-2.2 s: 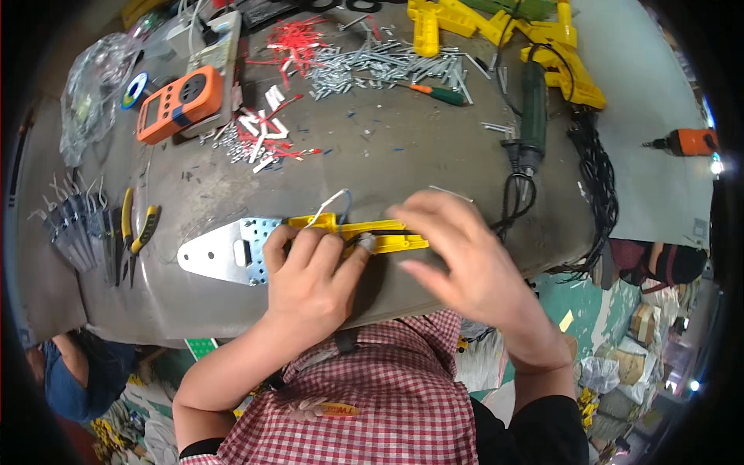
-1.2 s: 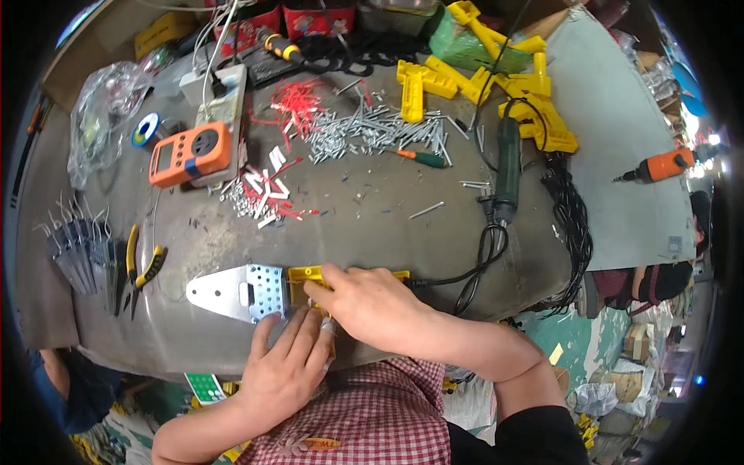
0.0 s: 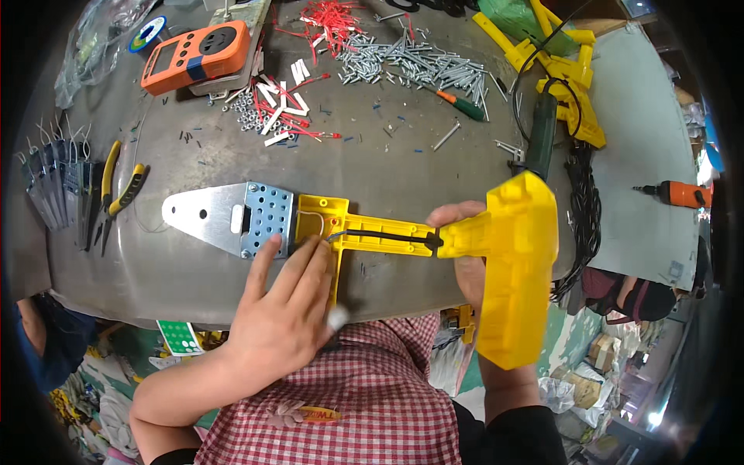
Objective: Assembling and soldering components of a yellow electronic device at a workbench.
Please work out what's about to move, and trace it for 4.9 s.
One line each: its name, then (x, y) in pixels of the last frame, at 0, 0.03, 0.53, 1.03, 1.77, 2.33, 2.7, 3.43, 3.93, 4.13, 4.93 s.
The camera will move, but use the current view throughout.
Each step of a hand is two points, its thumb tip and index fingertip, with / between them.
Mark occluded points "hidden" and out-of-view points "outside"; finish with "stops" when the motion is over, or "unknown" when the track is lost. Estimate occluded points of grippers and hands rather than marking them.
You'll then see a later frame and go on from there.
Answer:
yellow welding tool with metal heating plate: (298, 223) (297, 223) (292, 232) (266, 235) (282, 239) (282, 239) (282, 239) (299, 232) (282, 244) (282, 244) (276, 234)
yellow plastic housing cover: (511, 250) (511, 248) (330, 246) (288, 256) (320, 244) (320, 244) (320, 244) (321, 244) (317, 249) (317, 249) (333, 272)
left hand: (329, 315)/(320, 270) (332, 324)/(321, 276) (285, 348)/(287, 318) (308, 236)/(293, 162) (343, 93)/(349, 80) (331, 111)/(343, 81) (307, 333)/(311, 303) (326, 256)/(297, 180) (334, 110)/(347, 90) (328, 106)/(346, 89) (392, 245)/(420, 202)
right hand: (485, 252)/(465, 205) (478, 258)/(465, 213) (364, 259)/(366, 201) (338, 248)/(353, 215) (401, 91)/(393, 82) (401, 141)/(393, 132) (370, 330)/(364, 318) (337, 218)/(323, 203) (394, 123)/(391, 113) (441, 210)/(436, 182) (440, 228)/(444, 218)

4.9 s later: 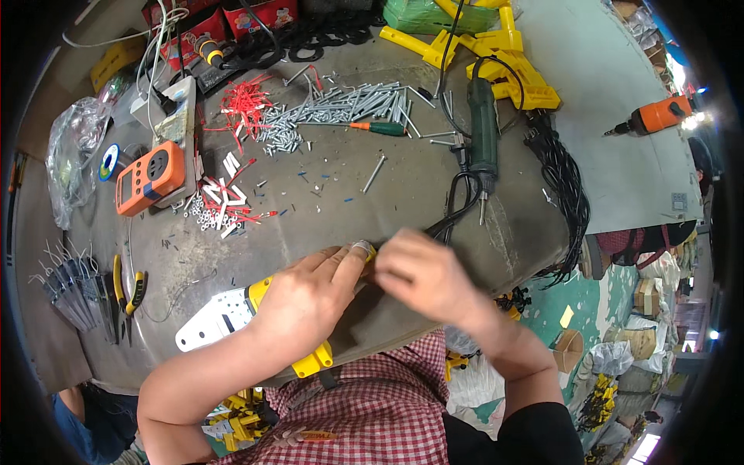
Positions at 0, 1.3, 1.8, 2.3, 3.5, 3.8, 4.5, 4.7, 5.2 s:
yellow welding tool with metal heating plate: (253, 303) (254, 318) (268, 324) (268, 331) (272, 316) (272, 314) (274, 310) (274, 308) (276, 303)
yellow plastic housing cover: (305, 325) (277, 322) (281, 325) (288, 338) (281, 307) (281, 304) (283, 300) (283, 298) (283, 293)
dark green electric screwdriver: (484, 130) (484, 130) (484, 130) (551, 166) (308, 330) (280, 332) (326, 377) (312, 373) (364, 390)
left hand: (349, 292)/(359, 248) (277, 271)/(286, 242) (274, 299)/(297, 271) (299, 297)/(314, 278) (349, 322)/(349, 289) (345, 316)/(344, 298) (351, 318)/(350, 286) (348, 318)/(350, 284) (350, 296)/(352, 274)
right hand: (391, 264)/(390, 255) (328, 333)/(313, 317) (414, 216)/(417, 201) (529, 179)/(530, 133) (349, 364)/(383, 193) (352, 388)/(331, 237) (364, 410)/(399, 215) (365, 407)/(371, 232) (348, 397)/(426, 207)

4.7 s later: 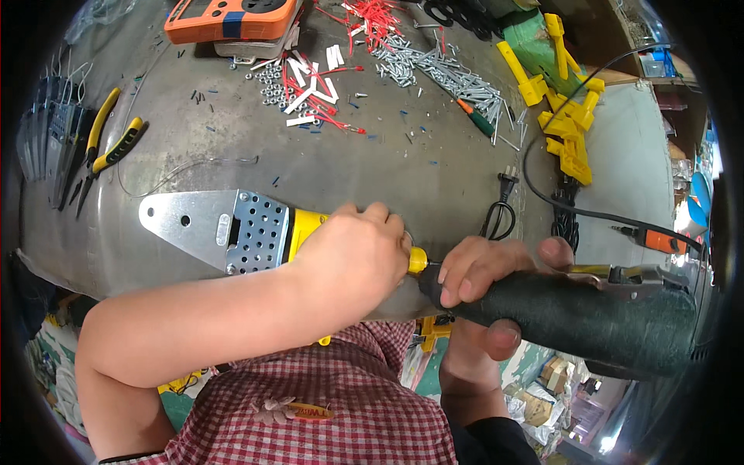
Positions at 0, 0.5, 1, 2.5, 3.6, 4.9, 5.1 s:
yellow welding tool with metal heating plate: (292, 235) (301, 227) (283, 195) (312, 217) (357, 265) (326, 266) (326, 266)
yellow plastic housing cover: (309, 228) (318, 219) (369, 250) (341, 237) (372, 288) (359, 278) (359, 278)
dark green electric screwdriver: (570, 314) (577, 316) (517, 404) outside (558, 337) (495, 263) (492, 265)
left hand: (377, 275)/(392, 242) (391, 254)/(400, 233) (369, 261)/(390, 188) (293, 260)/(339, 212) (336, 303)/(383, 284) (252, 116)/(264, 103) (272, 181)/(277, 165)
right hand: (504, 367)/(553, 215) (514, 353)/(580, 218) (427, 429)/(489, 323) (343, 438)/(364, 366) (567, 379)/(579, 223) (545, 258)/(534, 229) (545, 261)/(534, 230)

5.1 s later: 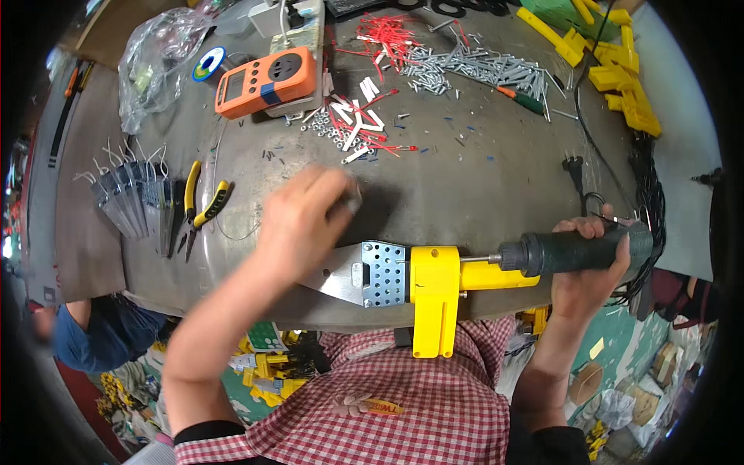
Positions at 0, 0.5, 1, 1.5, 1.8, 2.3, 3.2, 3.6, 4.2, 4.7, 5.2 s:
yellow welding tool with metal heating plate: (410, 274) (403, 277) (402, 271) (403, 270) (403, 266) (406, 269) (406, 269) (406, 269) (395, 273) (391, 273) (388, 270)
yellow plastic housing cover: (438, 282) (432, 286) (431, 279) (432, 278) (434, 274) (436, 275) (436, 275) (436, 275) (427, 278) (423, 278) (420, 276)
dark green electric screwdriver: (570, 251) (570, 252) (574, 244) (585, 242) (593, 266) (575, 274) (570, 271) (566, 268) (563, 270) (567, 270) (572, 264)
left hand: (345, 211)/(343, 197) (375, 270)/(361, 262) (376, 266)/(368, 260) (380, 268)/(380, 261) (389, 286)/(390, 237) (368, 231)/(356, 180) (335, 180)/(345, 168) (338, 187)/(347, 177) (366, 299)/(361, 295) (371, 298)/(368, 286) (383, 301)/(385, 290)
right hand: (623, 236)/(606, 204) (620, 242)/(606, 212) (628, 232)/(611, 199) (638, 233)/(621, 199) (645, 254)/(631, 216) (627, 273)/(617, 231) (624, 266)/(612, 226) (623, 262)/(610, 224) (620, 262)/(606, 229) (619, 264)/(605, 234) (623, 260)/(608, 227)

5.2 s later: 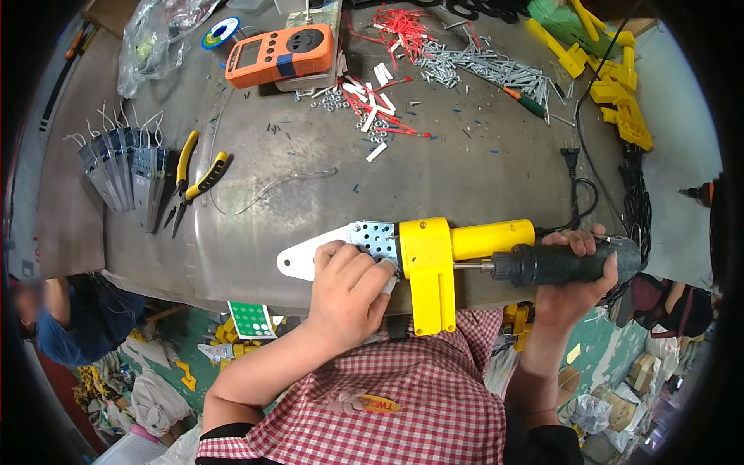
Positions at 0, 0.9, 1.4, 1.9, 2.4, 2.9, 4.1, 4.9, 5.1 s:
yellow welding tool with metal heating plate: (399, 249) (242, 224) (185, 202) (189, 197) (189, 197) (189, 197) hidden hidden hidden
yellow plastic housing cover: (430, 257) (256, 192) (184, 174) (187, 167) (187, 167) (187, 167) hidden hidden hidden
dark green electric screwdriver: (564, 263) (616, 208) stops
black power cord with plug: (581, 199) (504, 124) (261, 7) (258, 15) (258, 15) (258, 15) hidden hidden hidden
green sticker sheet: (251, 320) (251, 320) (251, 320) (256, 316) (235, 316) (247, 319) stops
perforated metal heating plate with white wires: (151, 186) (151, 186) (151, 186) (151, 186) (151, 186) (151, 186) (151, 186) (300, 252) (303, 254)
black gasket ring: hidden hidden hidden hidden hidden hidden hidden (457, 211) (453, 243)
left hand: (382, 285)/(388, 273) (215, 246)/(205, 224) (197, 287)/(182, 267) (287, 336)/(281, 313) (273, 335)/(266, 326) (224, 299)/(210, 279) (162, 314)/(150, 302) (366, 269)/(380, 222) (370, 263)/(382, 233)
right hand: (615, 258)/(602, 227) (498, 190)/(500, 168) (305, 24)/(318, 10) (287, 255)/(278, 238) (268, 330)/(257, 323) (203, 136)/(203, 131) (498, 35)/(496, 28) (461, 240)/(467, 213) (453, 264)/(460, 226)

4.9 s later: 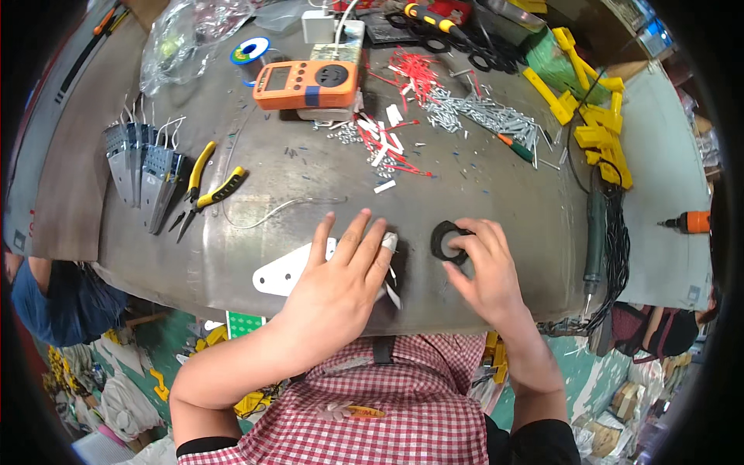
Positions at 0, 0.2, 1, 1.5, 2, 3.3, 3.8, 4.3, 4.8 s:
perforated metal heating plate with white wires: (305, 271) (308, 273) (378, 280) (420, 283) stops
black gasket ring: (450, 242) (446, 270) (422, 286) (445, 284) stops
yellow plastic handle housing: hidden hidden (606, 141) (596, 150) (379, 194) (420, 220) (406, 222) (439, 214) (447, 217)
long silver screws: hidden hidden hidden hidden hidden (481, 237) (439, 232) (420, 235) (401, 238)
left hand: (367, 290)/(383, 248) (371, 284)/(383, 258) (403, 306)/(423, 259) (429, 324)/(419, 227) (370, 234)/(348, 188) (401, 255)/(382, 210) (401, 260)/(388, 216) (432, 261)/(420, 199) (444, 248)/(430, 191)
right hand: (452, 268)/(459, 244) (444, 290)/(453, 255) (543, 153)/(545, 143) (565, 169)/(590, 143) (541, 154)/(540, 151) (476, 238)/(468, 227) (461, 253)/(467, 233) (475, 250)/(477, 223) (501, 263)/(502, 205)

